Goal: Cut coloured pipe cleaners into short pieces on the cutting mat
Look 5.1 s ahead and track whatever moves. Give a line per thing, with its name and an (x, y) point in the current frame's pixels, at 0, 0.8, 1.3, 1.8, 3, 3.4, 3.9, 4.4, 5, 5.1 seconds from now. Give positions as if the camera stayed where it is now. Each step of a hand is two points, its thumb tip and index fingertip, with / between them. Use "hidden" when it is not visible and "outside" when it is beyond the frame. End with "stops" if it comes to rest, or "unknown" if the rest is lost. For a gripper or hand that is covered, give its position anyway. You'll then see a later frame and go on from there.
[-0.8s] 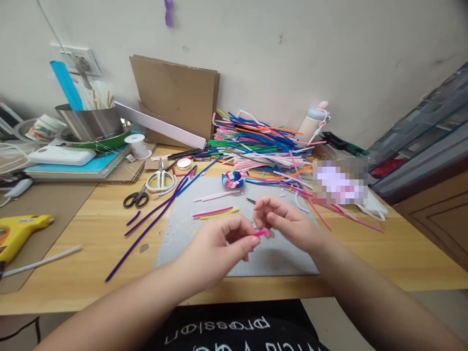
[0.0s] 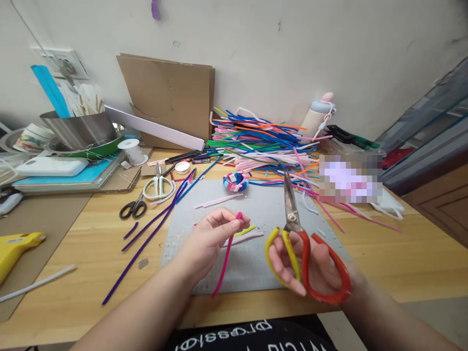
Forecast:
scissors with red and yellow handles: (298, 244) (289, 279) (282, 275) (282, 277) (296, 213) (301, 215) stops
long magenta pipe cleaner: (227, 255) (223, 255) (222, 260) (239, 226) (235, 224) (229, 223) (230, 232) (233, 234) stops
left hand: (243, 222)/(237, 224) (245, 223)/(241, 225) (251, 227)/(242, 229) (251, 228)/(242, 230) (212, 196)/(205, 193) (211, 226)/(210, 226) (211, 241)/(215, 237) (211, 223)/(215, 218) (219, 214)/(220, 214) (216, 210)/(216, 211)
right hand: (320, 242)/(283, 257) (301, 277)/(279, 300) (296, 265)/(273, 302) (288, 260)/(274, 305) (291, 212)/(292, 208) (248, 222)/(239, 221) (245, 234)/(239, 230) (256, 215)/(250, 215) (260, 205)/(255, 208) (260, 205)/(256, 206)

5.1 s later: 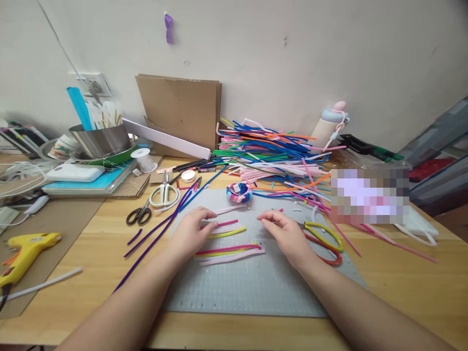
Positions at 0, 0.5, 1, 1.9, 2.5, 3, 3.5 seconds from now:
long magenta pipe cleaner: (229, 249) (232, 245) (227, 249) (227, 249) (227, 249) (224, 250) (241, 211)
long yellow pipe cleaner piece: (229, 253) (230, 251) (226, 254) (226, 254) (226, 254) (224, 255) (239, 209)
long pale pink pipe cleaner piece: (232, 258) (230, 257) (230, 259) (230, 259) (228, 258) (225, 259) (241, 214)
short white pipe cleaner piece: hidden hidden (220, 230) (224, 230) (224, 230) (224, 230) (230, 231)
left hand: (216, 221)/(216, 222) (214, 242)/(214, 241) (193, 232)/(193, 227) (204, 232)/(204, 227) (223, 263)/(208, 230) (206, 230)/(210, 222) (217, 238)/(219, 237)
right hand: (262, 219)/(258, 219) (245, 246)/(245, 243) (247, 226)/(242, 216) (245, 227)/(243, 218) (240, 254)/(241, 220) (239, 255)/(239, 249) (252, 217)/(253, 220)

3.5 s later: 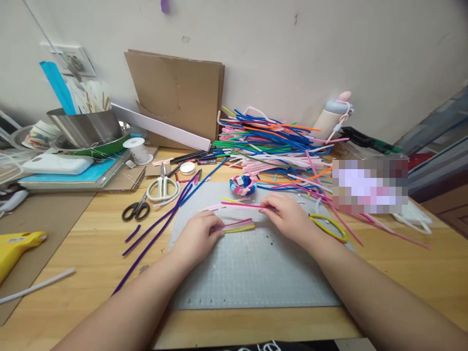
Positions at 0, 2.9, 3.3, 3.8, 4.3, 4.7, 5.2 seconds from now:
long magenta pipe cleaner: (247, 205) (240, 216) stops
long yellow pipe cleaner piece: (245, 202) (238, 213) stops
long pale pink pipe cleaner piece: (247, 208) (242, 219) stops
short magenta pipe cleaner piece: (234, 222) (238, 233) stops
short yellow pipe cleaner piece: (237, 230) (238, 242) stops
short white pipe cleaner piece: (236, 225) (238, 236) stops
short pale pink pipe cleaner piece: (237, 227) (236, 239) stops
black lighter: hidden hidden hidden (205, 162) (207, 156) (266, 211) (283, 206)
left hand: (223, 233)/(225, 232) (206, 164)/(202, 161) (205, 157)/(200, 153) (206, 164)/(199, 163) (210, 163)/(207, 161) (271, 214)/(272, 191) (239, 208)/(235, 197)
right hand: (260, 210)/(260, 213) (282, 191)/(290, 182) (275, 193)/(281, 184) (273, 193)/(278, 184) (271, 194)/(271, 188) (277, 201)/(255, 209) (290, 190)/(282, 217)

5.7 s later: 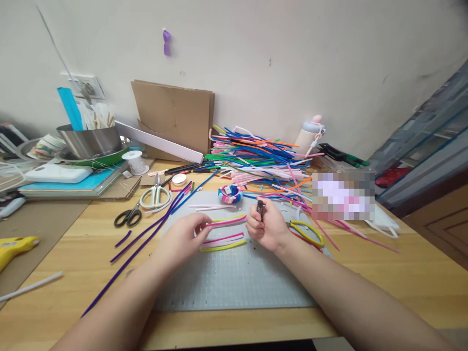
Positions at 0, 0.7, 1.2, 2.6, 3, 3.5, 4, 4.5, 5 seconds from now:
short magenta pipe cleaner piece: (223, 238) (223, 238) (223, 238) (223, 238) (223, 238) (223, 238) (223, 238) (223, 238) (222, 253)
black lighter: (260, 211) (259, 212) (254, 225) (200, 170) (198, 177) stops
red lighter with black top: hidden hidden hidden hidden hidden (185, 162) (244, 217) (242, 232) (240, 243)
left hand: (211, 227)/(212, 227) (215, 234)/(217, 233) (217, 233)/(221, 233) (209, 178)/(206, 179) (194, 167)/(189, 169) (188, 161)/(185, 160) (240, 219)/(240, 206) (215, 243)/(217, 240) (207, 256)/(211, 259)
right hand: (256, 199)/(262, 218) (255, 198)/(261, 222) (246, 211)/(260, 240) unknown

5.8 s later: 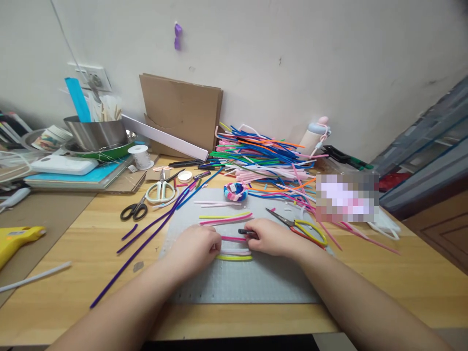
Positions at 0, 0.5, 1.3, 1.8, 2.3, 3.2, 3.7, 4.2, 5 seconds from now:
short magenta pipe cleaner piece: (233, 239) (222, 219) (206, 206) (203, 203) (197, 199) (202, 203) (200, 201) (213, 208) (215, 215)
red lighter with black top: (248, 233) (247, 224) (244, 217) (249, 216) (250, 224) (251, 225) (245, 220) (244, 222) (265, 212)
left hand: (214, 248)/(217, 256) (215, 208)/(212, 206) (186, 191)/(183, 193) (179, 190)/(175, 191) (170, 187)/(167, 188) (178, 191)/(176, 191) (174, 190)/(171, 190) (188, 198)/(186, 197) (196, 202)/(191, 202)
right hand: (251, 241)/(251, 242) (237, 237)/(242, 237) (242, 215)/(247, 227) (243, 217)/(243, 222) (248, 210)/(245, 228) (247, 214)/(250, 231) (244, 220)/(249, 233) (241, 225)/(246, 235) (269, 203)/(258, 216)

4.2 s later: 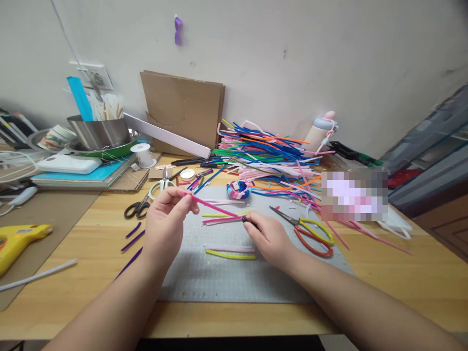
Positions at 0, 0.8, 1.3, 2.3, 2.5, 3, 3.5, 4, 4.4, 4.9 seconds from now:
short magenta pipe cleaner piece: (216, 207) (218, 214) (232, 229) (227, 235) stops
short white pipe cleaner piece: (230, 248) (230, 248) (230, 248) (235, 242) (232, 249) (223, 249) (227, 219) (216, 200) stops
short pale pink pipe cleaner piece: (230, 251) (230, 251) (230, 251) (235, 247) (232, 256) (215, 264) stops
red lighter with black top: (248, 220) (269, 210) (274, 208) (257, 209) (255, 235) (248, 253) (256, 226) (255, 211) stops
left hand: (191, 196)/(189, 195) (199, 201)/(193, 201) (214, 227)/(213, 225) (214, 241)/(212, 245) (212, 247)/(210, 250) (204, 239)/(203, 242) (209, 207)/(208, 206) (191, 191)/(189, 191) (191, 193)/(190, 193) (192, 194)/(191, 195)
right hand: (244, 223)/(250, 233) (274, 201)/(262, 215) (279, 197)/(266, 211) (255, 211)/(256, 221) (247, 248)/(248, 246) (242, 273)/(240, 258) (239, 231)/(248, 239) (251, 214)/(256, 222) (251, 215)/(252, 221) (251, 216)/(251, 221)

